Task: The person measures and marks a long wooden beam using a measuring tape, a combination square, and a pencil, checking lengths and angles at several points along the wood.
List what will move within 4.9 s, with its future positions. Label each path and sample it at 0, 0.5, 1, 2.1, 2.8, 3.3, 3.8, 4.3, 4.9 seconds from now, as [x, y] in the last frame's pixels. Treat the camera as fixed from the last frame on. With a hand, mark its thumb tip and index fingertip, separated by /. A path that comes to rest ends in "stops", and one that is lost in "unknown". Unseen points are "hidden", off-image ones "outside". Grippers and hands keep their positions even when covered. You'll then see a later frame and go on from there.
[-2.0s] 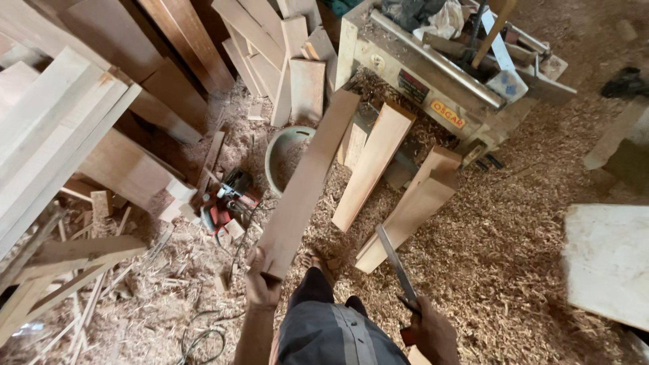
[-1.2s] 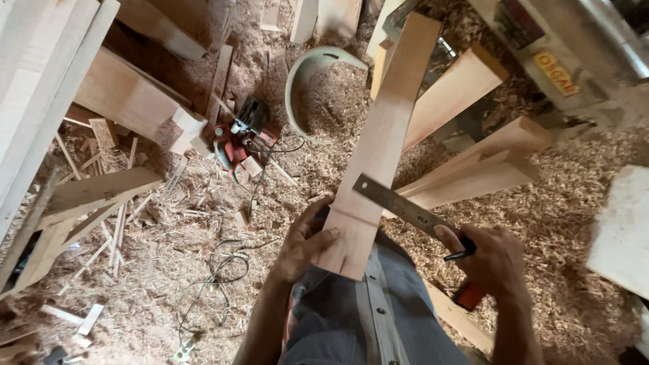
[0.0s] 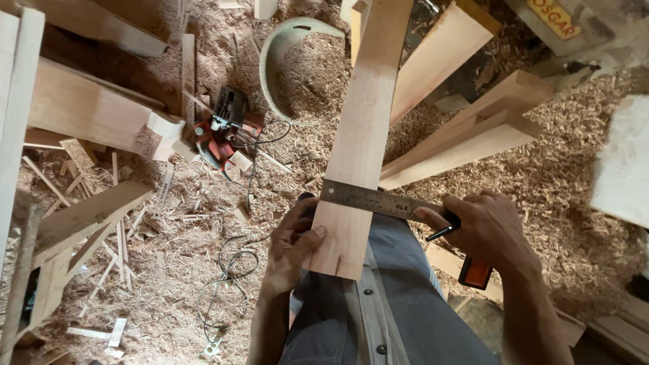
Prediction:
short light wooden plank: [365, 127] [363, 117] [362, 118] [350, 112] [370, 101] [359, 91] [359, 86] [357, 83] [350, 82]
steel try square with orange and black handle: [402, 207] [404, 196] [405, 195] [395, 195] [406, 190] [398, 181] [397, 174] [397, 171] [393, 169]
black pen: [442, 232] [447, 220] [449, 217] [447, 220] [452, 220] [440, 206] [439, 197] [438, 193] [436, 190]
left hand: [321, 230]/[321, 201] [325, 220]/[321, 190] [323, 220]/[318, 188] [335, 216]/[338, 191] [331, 214]/[323, 181] [317, 197]/[314, 175] [317, 190]/[315, 168] [318, 187]/[313, 164] [311, 186]/[310, 164]
right hand: [422, 215]/[454, 229] [428, 207]/[461, 225] [429, 204]/[464, 224] [423, 204]/[440, 211] [429, 200]/[449, 206] [420, 189]/[448, 202] [418, 181]/[447, 199] [418, 177]/[438, 190] [416, 175]/[447, 196]

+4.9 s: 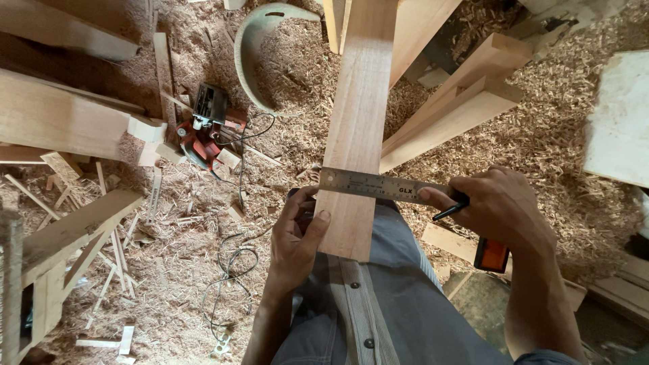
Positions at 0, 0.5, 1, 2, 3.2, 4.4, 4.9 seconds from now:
short light wooden plank: [359, 105] [361, 103] [359, 103] [327, 102] [385, 98] stops
steel try square with orange and black handle: [404, 190] [406, 188] [407, 188] [421, 188] [508, 178] [279, 239] outside
black pen: [449, 211] [452, 210] [453, 212] [473, 213] [549, 213] [322, 268] outside
left hand: [323, 214]/[319, 189] [324, 214]/[320, 188] [325, 214]/[322, 189] [335, 222]/[321, 185] [315, 73]/[312, 81] [283, 328]/[290, 305] outside
right hand: [429, 197]/[460, 216] [431, 195]/[462, 212] [433, 197]/[464, 211] [455, 197]/[455, 198] [536, 196]/[538, 217] [306, 276]/[302, 263] outside

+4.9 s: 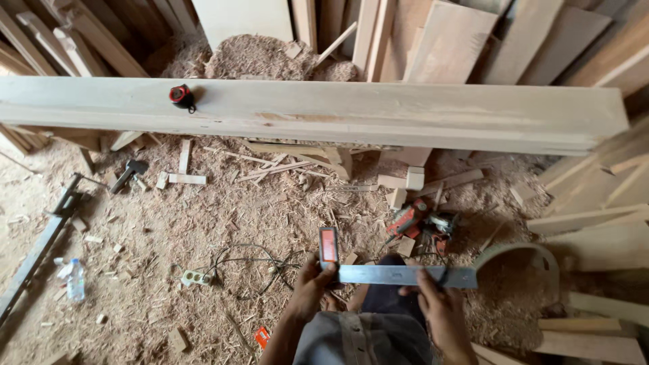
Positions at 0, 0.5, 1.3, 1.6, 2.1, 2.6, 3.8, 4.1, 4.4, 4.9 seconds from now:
steel try square with orange and black handle: [380, 275] [306, 178] [249, 119] [251, 116] [253, 114] [254, 114] [257, 127] stops
black pen: [442, 281] [381, 161] [313, 119] [313, 115] [317, 117] [318, 118] [306, 107] stops
left hand: [334, 264]/[336, 257] [267, 179]/[262, 177] [216, 116]/[212, 118] [220, 115]/[211, 121] [224, 110]/[212, 116] [225, 109]/[212, 115] [228, 112]/[217, 119] stops
right hand: [425, 274]/[411, 266] [372, 167]/[366, 171] [300, 119]/[299, 125] [302, 114]/[302, 121] [307, 116]/[305, 126] [308, 118]/[307, 126] [284, 105]/[286, 111] stops

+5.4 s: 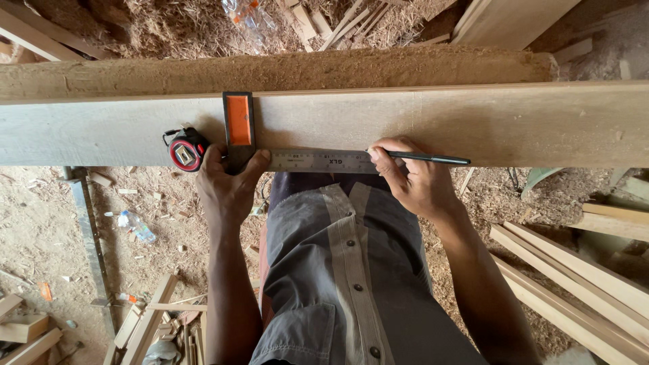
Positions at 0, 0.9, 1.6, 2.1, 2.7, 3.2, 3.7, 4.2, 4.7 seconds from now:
black pen: [420, 156] [561, 149] [479, 148] [477, 147] [474, 148] [489, 167] [428, 157] [425, 153] [424, 152]
right hand: [375, 154]/[375, 150] [516, 130]/[501, 127] [426, 148]/[427, 144] [424, 150]/[429, 143] [423, 148]/[425, 142] [435, 150]/[431, 145] [377, 155]/[378, 154] stops

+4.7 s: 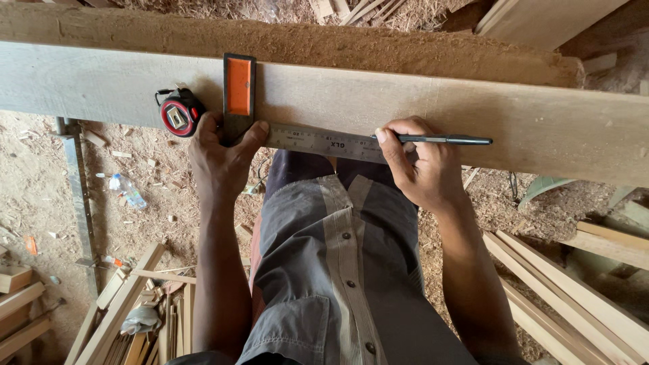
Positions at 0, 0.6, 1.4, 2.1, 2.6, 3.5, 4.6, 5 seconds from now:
steel try square with orange and black handle: [318, 142] [305, 146] [303, 130] [291, 133] [309, 130] [325, 127] stops
black pen: [434, 139] [444, 134] [402, 84] [426, 135] [442, 192] [453, 186] [453, 188] [535, 193]
left hand: [263, 124]/[239, 127] [259, 132]/[227, 123] [253, 124]/[222, 115] [251, 124]/[223, 111] [253, 108]/[229, 105] [269, 112]/[242, 118] [274, 115]/[243, 116] [274, 114]/[244, 116]
right hand: [382, 133]/[385, 135] [385, 135]/[389, 133] [370, 74]/[377, 85] [381, 134]/[375, 125] [414, 163]/[428, 154] [427, 156]/[437, 152] [428, 159]/[441, 158] [500, 154]/[498, 138]

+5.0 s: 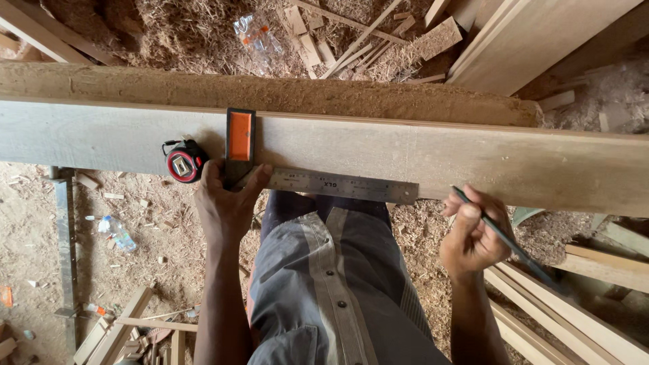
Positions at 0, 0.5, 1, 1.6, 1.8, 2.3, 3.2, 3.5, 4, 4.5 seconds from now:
black pen: [504, 239] [428, 185] [427, 178] [427, 179] [427, 180] [425, 181] [514, 184] [500, 187] [495, 186] [431, 191]
right hand: [471, 204]/[468, 190] [387, 181]/[381, 178] [387, 175]/[385, 170] [388, 174]/[385, 170] [388, 176]/[385, 172] [385, 178]/[383, 173] [475, 166]/[466, 164] [458, 170]/[450, 169] [451, 169]/[444, 167] [391, 185]/[383, 181]

